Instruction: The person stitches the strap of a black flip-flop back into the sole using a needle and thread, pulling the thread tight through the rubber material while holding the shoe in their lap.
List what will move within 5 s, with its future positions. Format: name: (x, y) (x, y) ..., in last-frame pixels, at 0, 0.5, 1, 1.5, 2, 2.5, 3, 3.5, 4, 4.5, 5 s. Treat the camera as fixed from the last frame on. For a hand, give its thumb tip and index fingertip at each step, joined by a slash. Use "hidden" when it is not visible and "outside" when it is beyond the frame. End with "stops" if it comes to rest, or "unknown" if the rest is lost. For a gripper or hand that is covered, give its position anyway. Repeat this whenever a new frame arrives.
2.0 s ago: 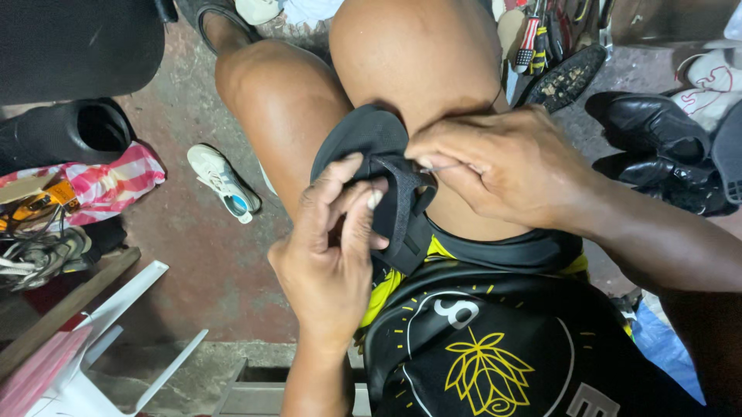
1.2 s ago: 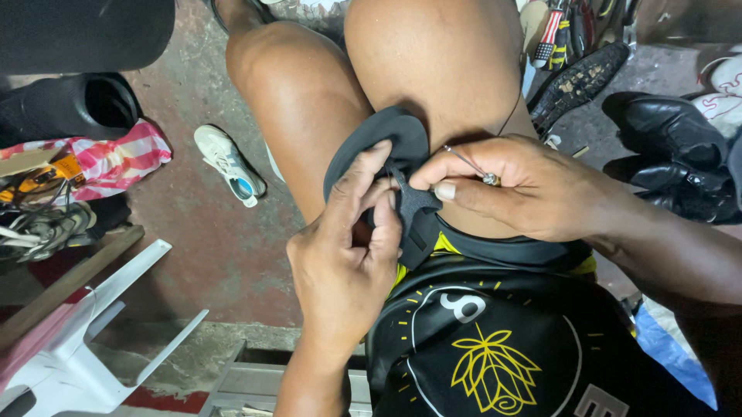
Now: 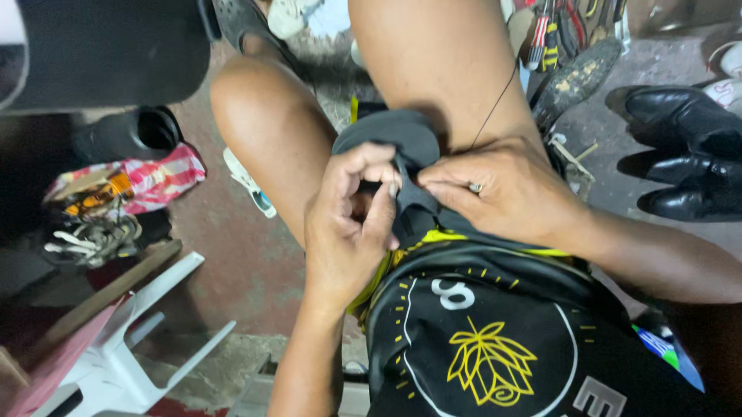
black flip-flop: (400, 176) (411, 173) (388, 159) (376, 157) (367, 166) (374, 165) (362, 155) (373, 168) (370, 168) (378, 168) (380, 163)
stitching awl needle: (473, 186) (476, 190) (506, 159) (452, 156) (444, 143) (438, 133) (407, 164) (435, 158) (468, 151) (431, 118) (420, 64)
black thread: (496, 104) (502, 111) (438, 153) (403, 182) (468, 108) (459, 103) (450, 97) (439, 90) (392, 187) (405, 217) (366, 135)
left hand: (393, 188)/(387, 150) (406, 191)/(410, 147) (397, 199)/(381, 178) (392, 198)/(379, 167) (364, 185)/(339, 158) (346, 183)/(338, 163) (394, 181)/(350, 120) (346, 160)/(322, 125) (398, 181)/(327, 114) (422, 192)/(329, 123) (419, 189)/(320, 119)
right hand: (433, 191)/(425, 180) (446, 196)/(451, 192) (452, 155)/(445, 136) (414, 181)/(405, 173) (560, 20)/outside (416, 147)/(411, 111) (389, 184)/(388, 171) (525, 119)/(538, 99) (420, 204)/(434, 168) (386, 133)/(389, 102) (397, 120)/(406, 107)

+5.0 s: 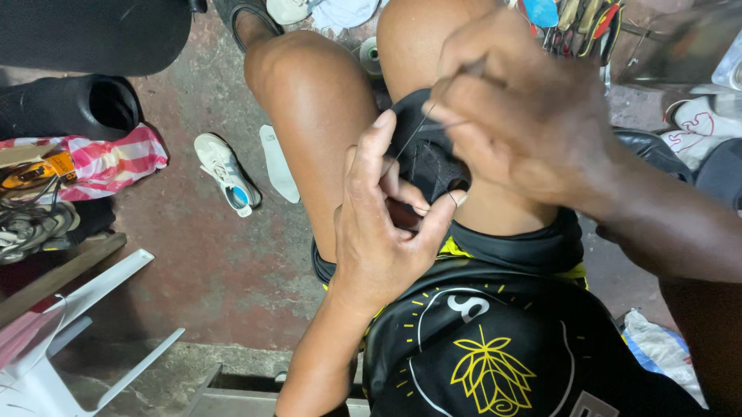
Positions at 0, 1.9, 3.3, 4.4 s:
black flip-flop: (427, 166) (419, 162) (427, 172) (400, 182)
stitching awl needle: (475, 72) hidden (494, 161) (466, 161)
black thread: (412, 137) (474, 96) (484, 140) (448, 141)
left hand: (457, 195)/(375, 115) (449, 189)/(365, 95) (375, 149)/(380, 101) (310, 156)/(295, 152)
right hand: (443, 125)/(453, 112) outside/(609, 10) (452, 210)/(466, 97) (409, 180)/(416, 97)

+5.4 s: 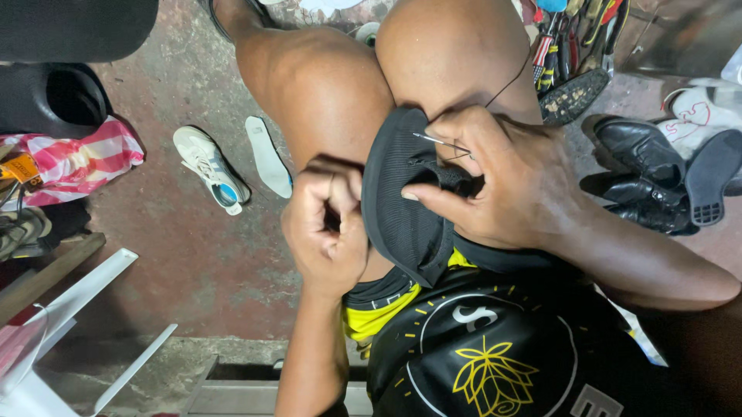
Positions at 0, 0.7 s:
black flip-flop: (406, 197) (421, 188)
stitching awl needle: (464, 151) (542, 129)
black thread: (504, 87) (493, 160)
left hand: (346, 185)/(344, 191) (386, 176)/(338, 196)
right hand: (409, 197)/(440, 127) (525, 143)/(514, 165)

